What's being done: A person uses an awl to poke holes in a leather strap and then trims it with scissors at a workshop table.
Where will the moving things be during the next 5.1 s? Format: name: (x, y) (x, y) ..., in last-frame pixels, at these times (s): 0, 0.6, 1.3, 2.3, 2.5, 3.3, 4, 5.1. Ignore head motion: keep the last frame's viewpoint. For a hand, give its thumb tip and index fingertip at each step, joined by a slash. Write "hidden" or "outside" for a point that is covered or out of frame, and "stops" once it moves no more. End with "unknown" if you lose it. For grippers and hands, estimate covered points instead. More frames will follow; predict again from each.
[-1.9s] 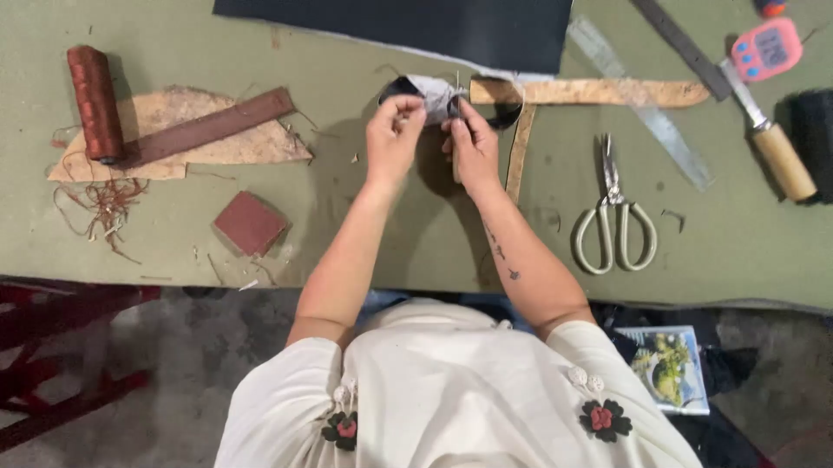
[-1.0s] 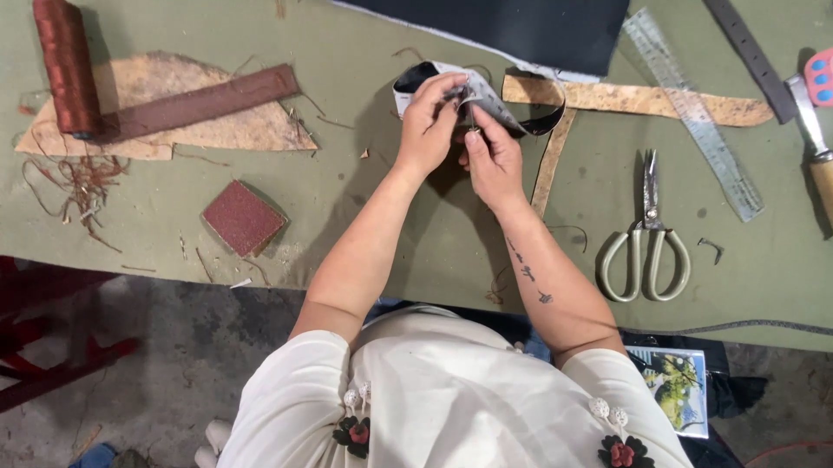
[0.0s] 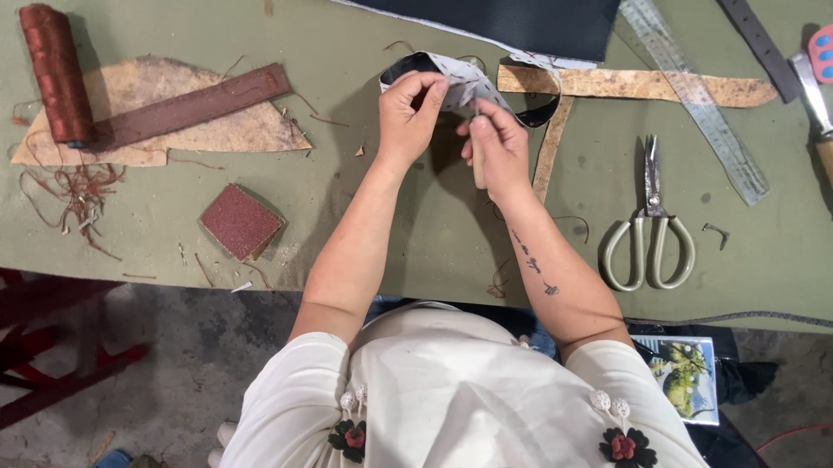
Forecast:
awl with wooden handle: (478, 140) (486, 129) (473, 121) (462, 135) (465, 133) (463, 134) (486, 125) (507, 133)
long brown thread: hidden (357, 122) (581, 79) stops
left hand: (442, 83)/(449, 86) (266, 72)/(262, 65) (468, 90)/(471, 80) (435, 74)/(440, 87) (434, 73)/(443, 86) (437, 74)/(445, 84) (460, 92)/(462, 100) (467, 94)/(457, 98)
right hand: (476, 120)/(471, 101) (487, 110)/(487, 89) (470, 129)/(478, 92) (458, 140)/(451, 111) (462, 138)/(455, 109) (460, 140)/(453, 112) (481, 128)/(477, 102) (470, 140)/(485, 114)

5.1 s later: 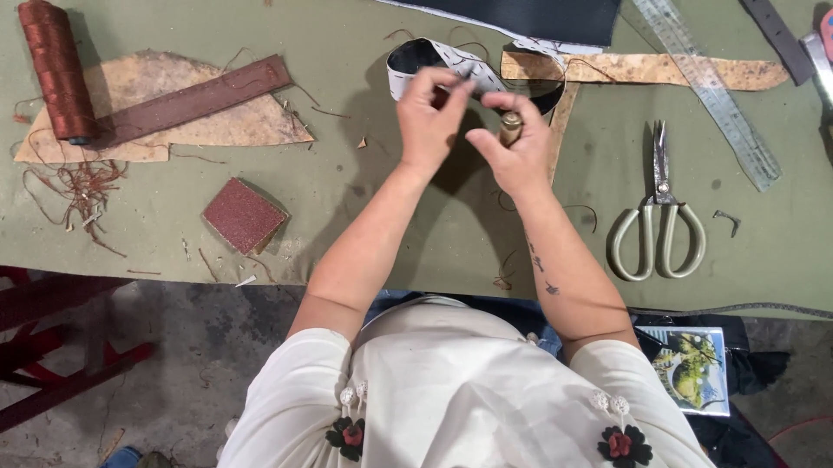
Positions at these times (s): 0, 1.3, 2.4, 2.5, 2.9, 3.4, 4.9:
awl with wooden handle: (510, 121) (468, 130) (471, 126) (472, 125) (487, 129) (475, 125) (479, 122)
left hand: (468, 82)/(459, 86) (437, 67)/(444, 62) (453, 75)/(456, 70) (455, 77)/(459, 74) (474, 99)/(480, 95) (450, 75)/(449, 68) (471, 92)/(473, 89)
right hand: (472, 129)/(487, 102) (458, 137)/(460, 97) (463, 129)/(466, 92) (464, 128)/(468, 93) (480, 122)/(478, 97) (467, 130)/(467, 96) (469, 124)/(470, 93)

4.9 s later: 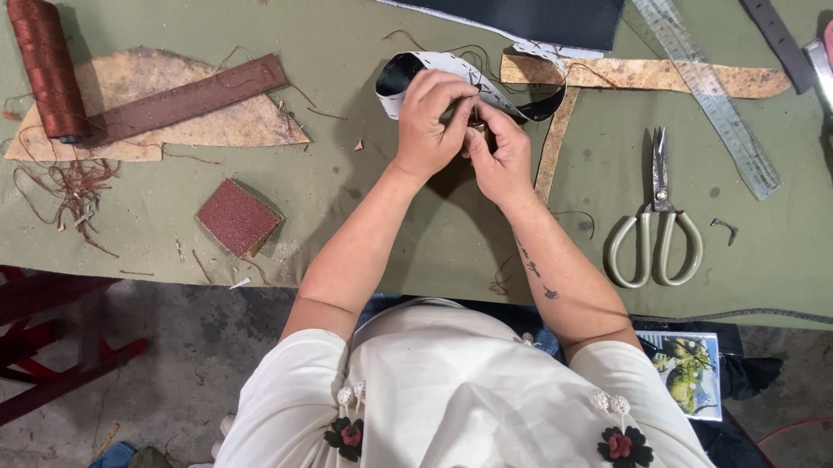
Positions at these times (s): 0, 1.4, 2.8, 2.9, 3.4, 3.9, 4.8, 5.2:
awl with wooden handle: (478, 126) (462, 132) (465, 134) (468, 142) (477, 130) (498, 128) (524, 171) (546, 219)
long brown thread: (586, 69) (586, 69) (586, 69) (586, 69) (360, 119) (355, 126) (363, 122) (494, 135)
left hand: (470, 96)/(473, 93) (441, 77)/(444, 82) (435, 74)/(438, 80) (435, 72)/(437, 79) (417, 60)/(422, 62) (478, 96)/(477, 92) (462, 88)/(463, 92) (433, 70)/(437, 73)
right hand: (467, 128)/(470, 96) (452, 142)/(459, 107) (453, 139)/(456, 107) (460, 139)/(452, 113) (464, 133)/(465, 113) (470, 123)/(485, 131) (507, 154)/(481, 115) (549, 195)/(549, 198)

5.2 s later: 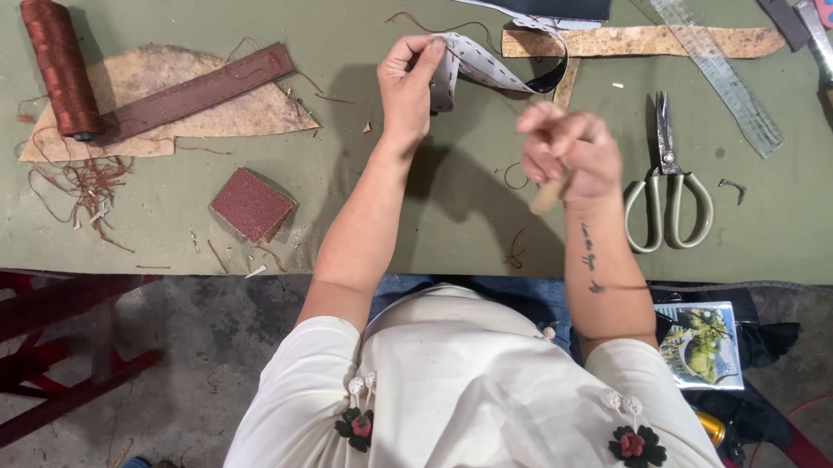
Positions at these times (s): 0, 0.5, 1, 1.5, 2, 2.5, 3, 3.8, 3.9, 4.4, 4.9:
awl with wooden handle: (560, 172) (661, 119) (500, 104) (528, 91) (477, 98) (515, 85) (518, 87) (502, 88) (494, 84) (472, 108) (476, 113)
long brown thread: (501, 99) (533, 114) (581, 71) stops
left hand: (438, 43)/(441, 46) (424, 36)/(437, 28) (479, 72)/(480, 64) (480, 72)/(484, 66) (453, 59)/(447, 17) (472, 80)/(494, 50) (474, 92)/(499, 57) (458, 56)/(464, 51) (443, 45)/(451, 41) (446, 50)/(455, 49) (447, 51)/(455, 50)
right hand: (561, 148)/(561, 149) (630, 102)/(654, 62) (476, 96)/(463, 83) (501, 79)/(505, 77) (467, 101)/(471, 61) (492, 81)/(496, 68) (493, 81)/(498, 79) (482, 87)/(496, 52) (486, 87)/(495, 47) (467, 101)/(464, 69) (471, 99)/(462, 69)

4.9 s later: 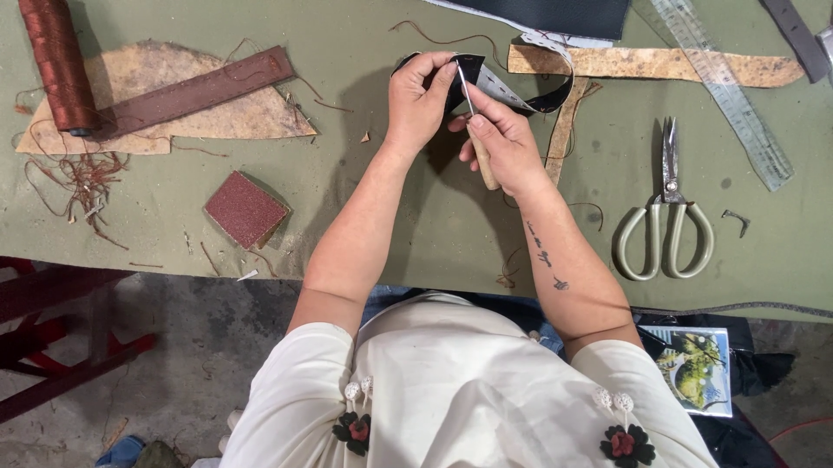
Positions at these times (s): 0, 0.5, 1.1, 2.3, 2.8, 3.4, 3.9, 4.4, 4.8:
awl with wooden handle: (476, 130) (477, 130) (482, 133) (483, 131) (488, 131) (486, 131) (489, 110) (493, 107) (483, 113)
right hand: (472, 116)/(465, 84) (474, 116)/(465, 85) (483, 115)/(462, 92) (484, 115)/(463, 92) (492, 115)/(467, 93) (484, 121)/(475, 86) (479, 116)/(480, 92) (488, 113)/(485, 84) (478, 116)/(477, 89)

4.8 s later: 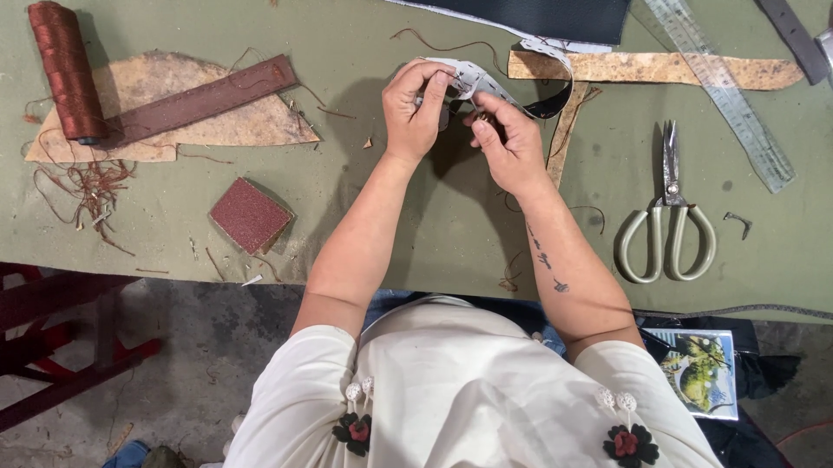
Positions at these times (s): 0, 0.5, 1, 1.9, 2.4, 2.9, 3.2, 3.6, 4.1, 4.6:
black leather strap with grey backing: (475, 81) (469, 87) (468, 90) (490, 91) (488, 85) stops
awl with wooden handle: (482, 120) (464, 133) (501, 119) (482, 130) (485, 131) (481, 129) (480, 129) (476, 131) (480, 131) (486, 129)
long brown thread: (586, 100) (586, 100) (370, 60) (351, 70) stops
left hand: (443, 73)/(453, 76) (432, 66)/(437, 53) (366, 59)/(343, 21) (471, 99)/(482, 72) (474, 93)/(474, 86) (471, 90)/(474, 86) (469, 89)/(473, 82) (462, 85)/(467, 85) (461, 83)/(465, 85) (469, 90)/(471, 89)
right hand: (476, 123)/(475, 96) (464, 139)/(451, 124) (512, 102)/(492, 87) (486, 122)/(472, 109) (485, 124)/(473, 99) (482, 136)/(476, 97) (481, 139)/(475, 97) (476, 142)/(470, 105) (472, 138)/(471, 106) (471, 129)/(473, 101)

